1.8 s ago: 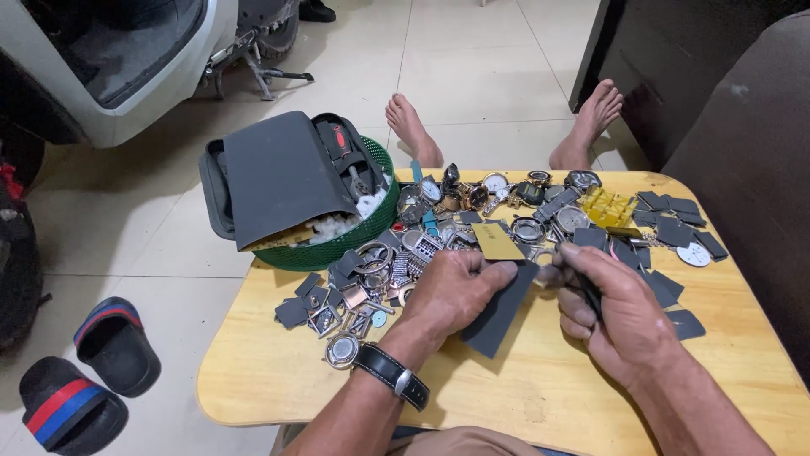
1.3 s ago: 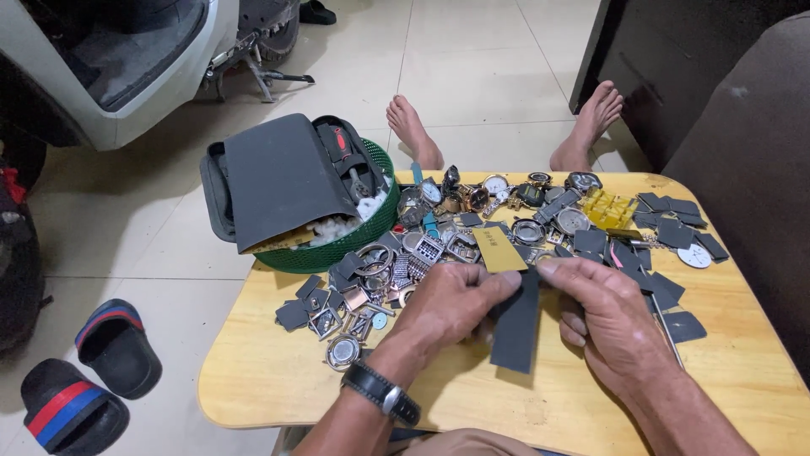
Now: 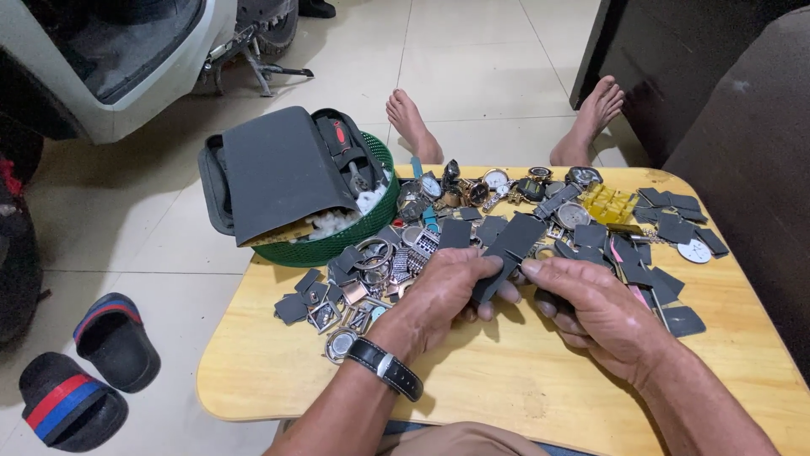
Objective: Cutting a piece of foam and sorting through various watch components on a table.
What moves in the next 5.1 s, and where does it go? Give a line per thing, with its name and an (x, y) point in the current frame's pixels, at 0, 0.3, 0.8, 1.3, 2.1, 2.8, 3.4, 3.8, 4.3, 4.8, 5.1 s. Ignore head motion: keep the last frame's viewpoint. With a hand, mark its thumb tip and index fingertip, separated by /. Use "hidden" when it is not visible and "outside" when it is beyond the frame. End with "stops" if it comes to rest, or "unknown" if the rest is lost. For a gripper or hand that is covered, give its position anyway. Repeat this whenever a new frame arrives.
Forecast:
black metal snips: (552, 296) (552, 297) (551, 297) (548, 293) (549, 290) (568, 261) (564, 265) (559, 263) (558, 240) (557, 280) (555, 284)
dark gray strip with yellow backing: (454, 234) (454, 234) (454, 234) (454, 234) (454, 234) (463, 232) (457, 249) (456, 244) (516, 265) (503, 230) (512, 240)
left hand: (497, 258)/(510, 275) (501, 260)/(513, 275) (503, 261)/(507, 276) (510, 264)/(513, 282) (503, 264)/(508, 277) (466, 250)/(458, 209) (443, 262)/(435, 254) (444, 241)/(442, 231) (506, 259)/(498, 260) (482, 246)/(486, 255) (488, 256)/(491, 260)
right hand: (535, 269)/(530, 290) (535, 265)/(526, 291) (531, 271)/(528, 290) (531, 266)/(531, 288) (525, 260)/(536, 281) (571, 240)/(566, 266) (568, 241)/(557, 260) (564, 239)/(533, 264) (538, 251)/(539, 265) (544, 245)/(527, 272) (538, 251)/(519, 275)

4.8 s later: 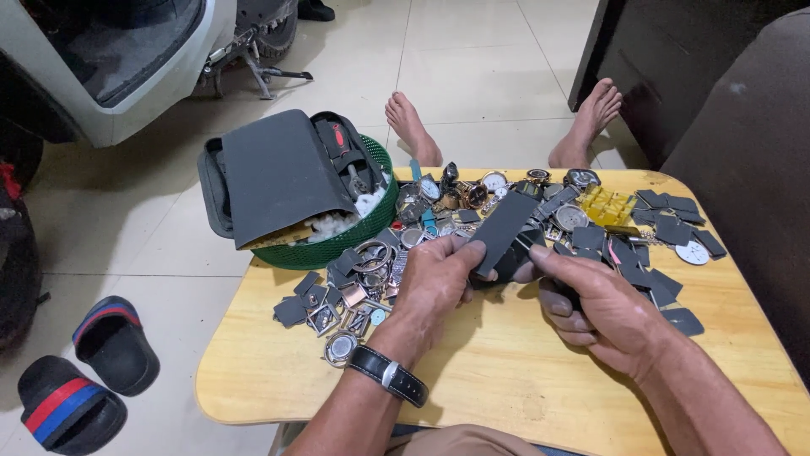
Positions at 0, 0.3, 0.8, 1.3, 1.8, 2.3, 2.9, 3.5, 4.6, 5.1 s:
black metal snips: (557, 284) (554, 288) (557, 290) (551, 293) (552, 292) (556, 276) (524, 243) (553, 242) (569, 240) (556, 236)
dark gray strip with yellow backing: (502, 233) (511, 243) (512, 248) (512, 250) (508, 261) (497, 268) (489, 257) (510, 259) (526, 255) (516, 255)
left hand: (482, 249)/(485, 258) (488, 259)/(491, 263) (485, 264)/(490, 265) (484, 263)/(489, 265) (493, 265)/(498, 269) (480, 269)/(487, 271) (482, 255)/(481, 261) (460, 291)/(438, 277) (446, 286)/(445, 280) (464, 271)/(460, 259)
right hand: (543, 249)/(527, 275) (537, 255)/(519, 278) (540, 262)/(521, 277) (536, 262)/(524, 282) (533, 262)/(532, 285) (543, 251)/(529, 273) (504, 247)/(510, 258) (526, 251)/(536, 260) (537, 245)/(547, 258) (531, 248)/(541, 261)

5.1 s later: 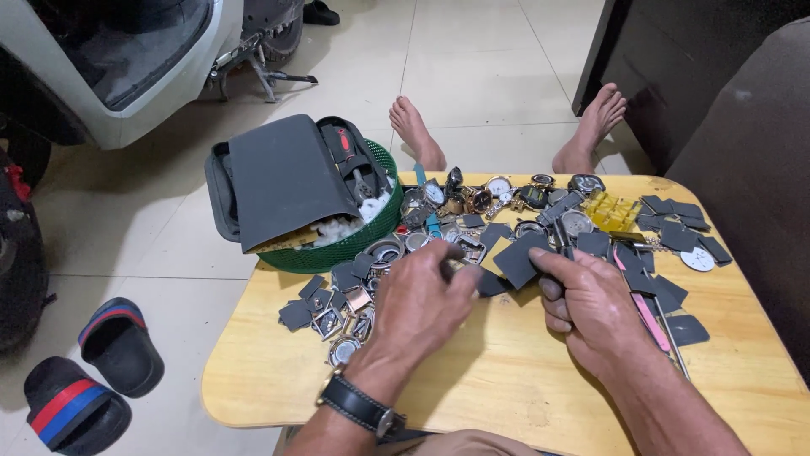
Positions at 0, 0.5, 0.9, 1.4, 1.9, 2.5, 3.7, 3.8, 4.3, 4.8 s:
black metal snips: (562, 241) (638, 235) (656, 252) (681, 275) stops
dark gray strip with yellow backing: (521, 260) (507, 265) (502, 259) (498, 268) (508, 272) (509, 277) (515, 286) (515, 287) (507, 282) (557, 261)
left hand: (469, 275)/(465, 262) (491, 275)/(492, 271) (491, 269)/(490, 263) (489, 261)/(500, 259) (497, 274)/(495, 274) (496, 290)/(501, 276) (509, 291)/(509, 283) (508, 288)/(509, 292) (499, 277)/(500, 282) (499, 271)/(505, 274)
right hand: (536, 253)/(546, 265) (610, 245)/(642, 223) (657, 243)/(676, 238) (517, 283)/(505, 263) (525, 275)/(523, 268) (522, 287)/(520, 267) (520, 278)/(515, 283) (520, 278)/(515, 287) (515, 274)/(508, 274) (559, 260)/(559, 247)

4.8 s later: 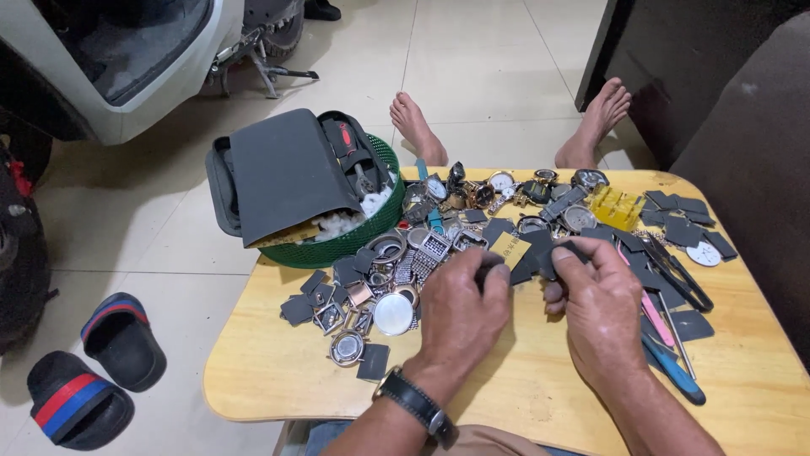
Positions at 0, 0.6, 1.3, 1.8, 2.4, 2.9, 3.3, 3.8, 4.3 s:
dark gray strip with yellow backing: (554, 261) (562, 269) (612, 260) (593, 272) (567, 284) (585, 289) (572, 284) (565, 288) hidden
yellow-backed sheet piece with printing: (509, 250) (528, 239) (517, 235) (511, 233) stops
round silver watch case ring: hidden hidden (563, 256) (555, 262) (544, 270) (558, 284) (541, 278) (532, 282) (534, 286)
left hand: (497, 270)/(503, 274) (528, 253)/(506, 249) (540, 254)/(536, 263) (557, 262)/(542, 267) (545, 274)/(536, 275) (548, 277)/(559, 286) (535, 281)/(532, 271) (523, 272)/(527, 282) (523, 283)/(530, 289)
right hand: (557, 260)/(557, 246) (564, 267)/(560, 257) (625, 261)/(625, 256) (605, 266)/(615, 242) (571, 270)/(558, 255) (580, 266)/(564, 250) (580, 264)/(572, 251) (566, 265)/(566, 244) (541, 265)/(547, 250)

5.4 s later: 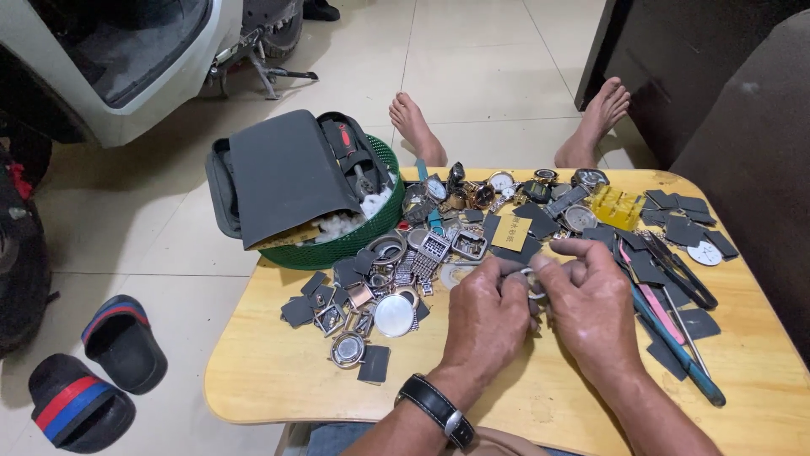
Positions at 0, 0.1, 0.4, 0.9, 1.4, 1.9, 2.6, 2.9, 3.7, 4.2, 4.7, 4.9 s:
left hand: (517, 283)/(525, 280) (517, 278)/(529, 276) (530, 286)/(537, 288) (519, 281)/(526, 285) (513, 282)/(521, 283) (523, 283)/(529, 277) (524, 285)/(529, 274) (520, 286)/(525, 292) (522, 278)/(525, 271) (519, 281)/(516, 258) (519, 280)/(516, 262) (521, 283)/(520, 264)
right hand: (540, 266)/(555, 246) (540, 267)/(553, 245) (546, 257)/(561, 242) (539, 265)/(557, 245) (537, 268)/(556, 245) (548, 266)/(562, 246) (544, 265)/(559, 248) (546, 266)/(559, 246) (541, 264)/(558, 243) (532, 268)/(549, 246) (529, 267)/(536, 249) (536, 263)/(543, 248)

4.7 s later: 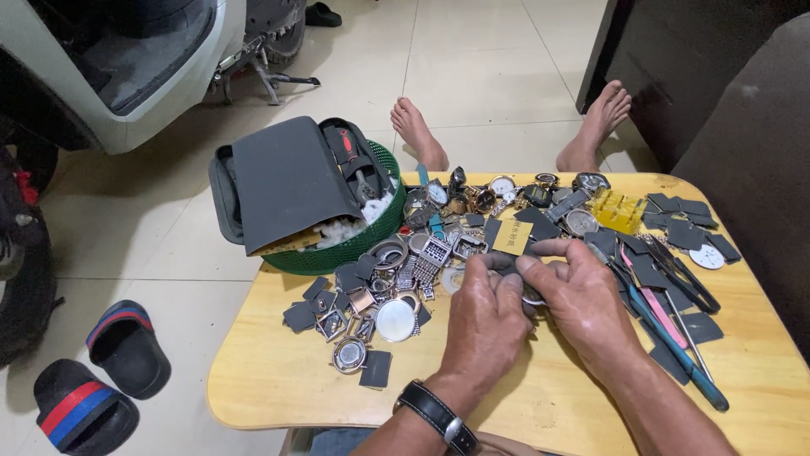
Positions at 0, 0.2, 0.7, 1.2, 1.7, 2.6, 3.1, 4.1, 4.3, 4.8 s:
left hand: (517, 282)/(513, 264) (519, 286)/(517, 266) (513, 283)/(513, 264) (524, 290)/(530, 285) (517, 285)/(518, 268) (518, 285)/(527, 272) (520, 292)/(527, 288) (523, 288)/(527, 280) (519, 282)/(524, 278) (523, 291)/(528, 292)
right hand: (526, 269)/(534, 251) (534, 266)/(541, 250) (529, 273)/(537, 253) (543, 263)/(555, 247) (538, 273)/(556, 250) (535, 276)/(554, 251) (537, 261)/(548, 248) (541, 255)/(541, 250) (539, 257)/(533, 262) (542, 254)/(545, 248)

